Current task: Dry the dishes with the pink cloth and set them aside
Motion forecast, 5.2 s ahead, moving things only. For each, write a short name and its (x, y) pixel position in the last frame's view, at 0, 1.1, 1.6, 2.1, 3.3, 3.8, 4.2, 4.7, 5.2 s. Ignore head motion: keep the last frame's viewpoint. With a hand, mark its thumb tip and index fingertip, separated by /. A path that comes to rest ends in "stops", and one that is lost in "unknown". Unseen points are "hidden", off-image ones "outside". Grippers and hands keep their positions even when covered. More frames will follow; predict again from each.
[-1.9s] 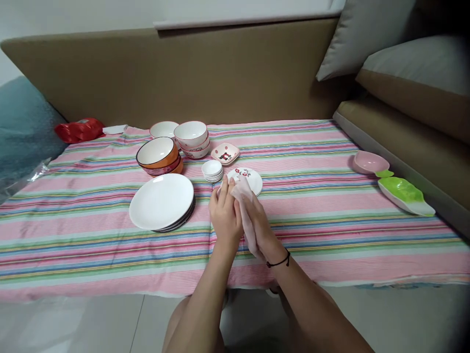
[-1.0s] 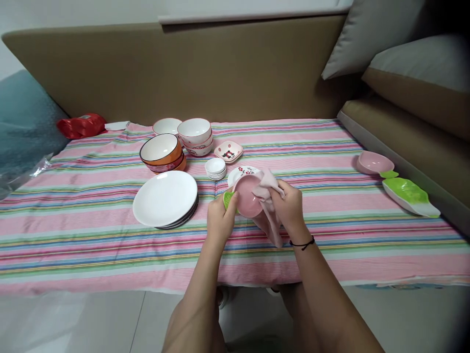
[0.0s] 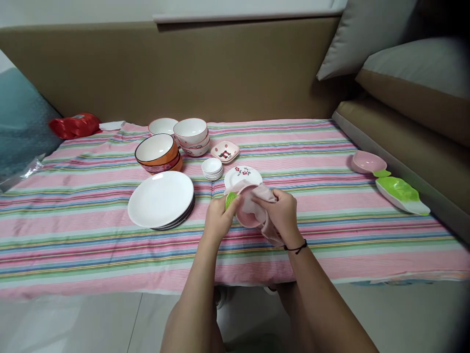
pink cloth: (264, 209) (264, 207) (263, 210) (260, 208) hidden hidden hidden (291, 208) (284, 208)
pink peach-shaped bowl with green handle: (248, 206) (242, 201) (240, 203) (244, 205) (243, 200) (278, 232) (233, 212) (223, 258) (238, 264)
left hand: (240, 196)/(229, 212) (232, 194)/(222, 213) (232, 196)/(223, 213) (236, 197)/(227, 215) (226, 193)/(223, 210) (256, 212)/(249, 227) (217, 205)/(219, 212) (209, 250)/(211, 255) (221, 257)/(224, 284)
right hand: (253, 197)/(273, 206) (259, 196)/(275, 205) (256, 200)/(269, 206) (251, 200)/(263, 206) unknown

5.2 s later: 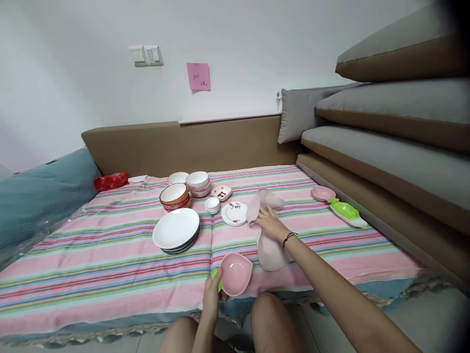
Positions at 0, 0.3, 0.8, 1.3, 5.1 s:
pink cloth: (269, 230) (264, 233) (270, 246) (274, 240) (270, 232)
pink peach-shaped bowl with green handle: (235, 274) (231, 273) (231, 268) (271, 277) hidden
left hand: (223, 267)/(225, 292) (219, 267)/(224, 291) (221, 264)/(227, 274) (270, 294)/(265, 285) (270, 244)/(267, 232)
right hand: (262, 224)/(254, 226) (266, 246)/(262, 241) (285, 280)/(281, 284) (289, 312)/(281, 290) unknown

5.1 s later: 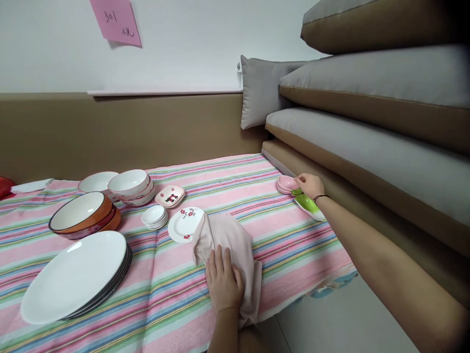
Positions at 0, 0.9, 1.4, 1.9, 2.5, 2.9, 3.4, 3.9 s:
pink cloth: (231, 250) (230, 249) (228, 249) (235, 263) (232, 277) (230, 304) outside outside
left hand: (231, 267)/(228, 249) (231, 270)/(228, 250) (230, 266)/(227, 249) (223, 279)/(229, 260) (199, 273)/(204, 259) (168, 290)/(177, 270) outside outside

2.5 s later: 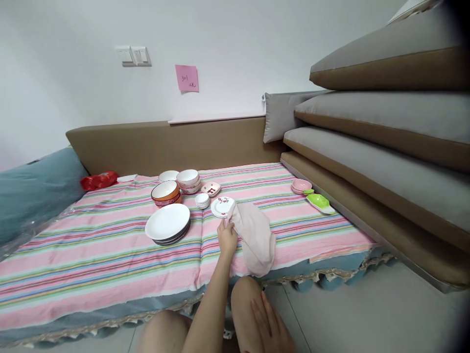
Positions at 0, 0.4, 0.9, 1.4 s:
pink cloth: (254, 235) (253, 240) (252, 265) (238, 310)
left hand: (232, 231)/(235, 225) (219, 228)/(222, 222) (245, 278)/(259, 269) (288, 317)/(307, 327)
right hand: (245, 341)/(251, 301) (253, 326)/(253, 293) (240, 283)/(232, 282) (260, 316)/(253, 316)

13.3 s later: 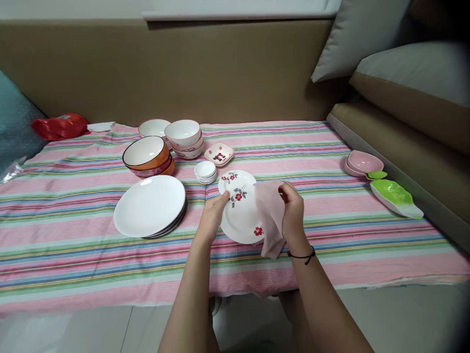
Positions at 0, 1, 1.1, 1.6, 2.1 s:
pink cloth: (270, 216) (249, 212) (243, 203) (251, 209) (258, 217)
white plate with red flowers: (243, 214) (237, 216) (232, 212) (236, 221) (238, 225)
left hand: (231, 192)/(238, 202) (227, 195)/(228, 207) (217, 190)/(222, 198) (224, 194)/(229, 205) (224, 193)/(236, 204)
right hand: (278, 192)/(271, 194) (255, 195)/(252, 184) (264, 191)/(256, 192) (279, 186)/(277, 186) (257, 195)/(255, 203)

